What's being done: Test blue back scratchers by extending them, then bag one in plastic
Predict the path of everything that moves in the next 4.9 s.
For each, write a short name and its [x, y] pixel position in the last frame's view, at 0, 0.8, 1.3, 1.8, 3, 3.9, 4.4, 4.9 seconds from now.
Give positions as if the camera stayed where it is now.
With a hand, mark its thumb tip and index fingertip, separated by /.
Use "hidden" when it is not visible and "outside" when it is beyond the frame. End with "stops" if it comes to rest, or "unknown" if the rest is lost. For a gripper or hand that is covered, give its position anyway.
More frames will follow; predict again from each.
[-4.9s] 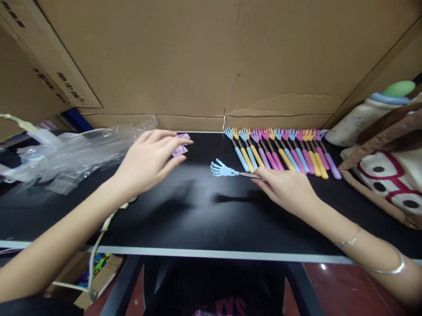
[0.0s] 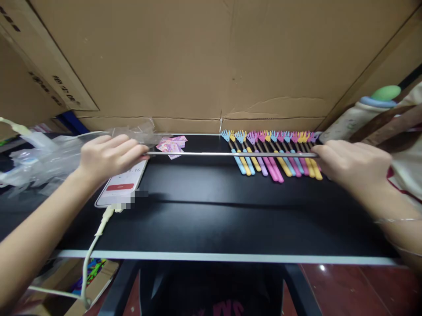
blue telescopic back scratcher: [243, 154] [239, 158] [249, 164] [246, 177] [242, 144] [244, 148] [250, 181] [245, 166]
left hand: [147, 152]/[136, 152] [130, 153]/[120, 156] [178, 160]/[170, 163] [224, 177]/[213, 178] [112, 135]/[102, 140] [161, 144]/[154, 151] [215, 173]/[206, 176] [215, 165]/[211, 164]

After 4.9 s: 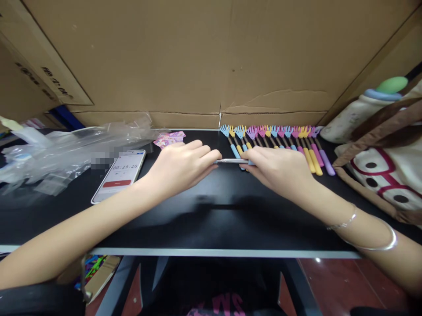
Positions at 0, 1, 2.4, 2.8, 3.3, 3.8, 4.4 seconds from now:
blue telescopic back scratcher: [245, 162] [230, 182] [230, 182] [231, 182] [231, 182] [227, 181] [219, 192]
left hand: [213, 161]/[210, 159] [197, 183]/[199, 177] [190, 182]/[195, 174] [191, 181]/[195, 174] [191, 180]/[195, 174] [189, 173]/[195, 166] [193, 175]/[200, 163]
right hand: [243, 161]/[249, 161] [257, 183]/[255, 180] [262, 186]/[259, 183] [262, 186]/[259, 183] [263, 188]/[260, 184] [259, 203]/[246, 191] [248, 230]/[227, 209]

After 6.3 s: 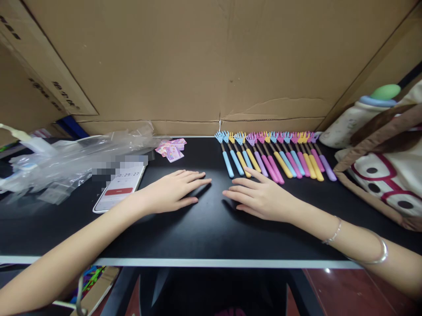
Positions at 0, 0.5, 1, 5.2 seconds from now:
left hand: [198, 199]/[210, 182] [207, 232]/[227, 206] [209, 233]/[226, 205] unknown
right hand: [235, 203]/[225, 193] [242, 218]/[229, 207] [242, 217]/[230, 205] [262, 194]/[252, 191]

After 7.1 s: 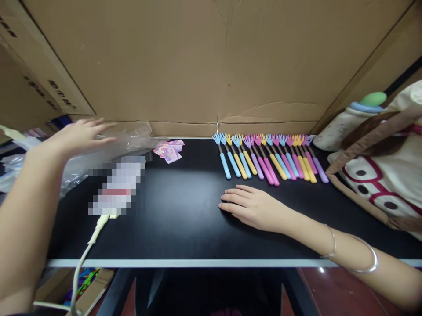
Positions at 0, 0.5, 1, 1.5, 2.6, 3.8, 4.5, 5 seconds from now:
clear plastic sleeve bag: hidden [103, 145] [104, 143] [139, 118] [214, 176] [204, 153] [215, 179] [207, 176]
left hand: [126, 133]/[122, 122] [117, 143]/[109, 136] [117, 135]/[115, 135] [172, 125]/[188, 120] [220, 172]/[220, 169] [202, 178]/[201, 170] [200, 176]/[196, 172] [214, 183]/[220, 163]
right hand: [233, 210]/[223, 208] [233, 209]/[222, 207] [232, 208]/[222, 207] [240, 195]/[230, 194] [265, 157]/[262, 154] [250, 147]/[252, 140] [229, 182]/[223, 185] [234, 171]/[228, 167]

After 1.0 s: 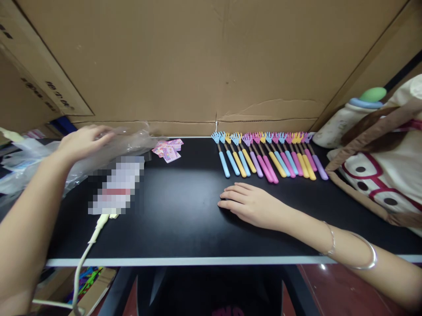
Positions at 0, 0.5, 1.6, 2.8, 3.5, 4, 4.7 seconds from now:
clear plastic sleeve bag: [102, 144] [135, 117] [213, 175] [203, 152] [214, 178] [206, 175] [200, 186]
left hand: [116, 135]/[114, 135] [168, 124]/[185, 119] [219, 170]/[219, 167] [200, 177]/[200, 169] [198, 174]/[194, 171] [212, 182]/[219, 161] [213, 194]/[216, 174]
right hand: [231, 207]/[221, 205] [238, 193]/[228, 192] [263, 155]/[260, 152] [249, 145]/[250, 138] [228, 180]/[221, 183] [233, 169]/[227, 165] [227, 158]/[226, 158]

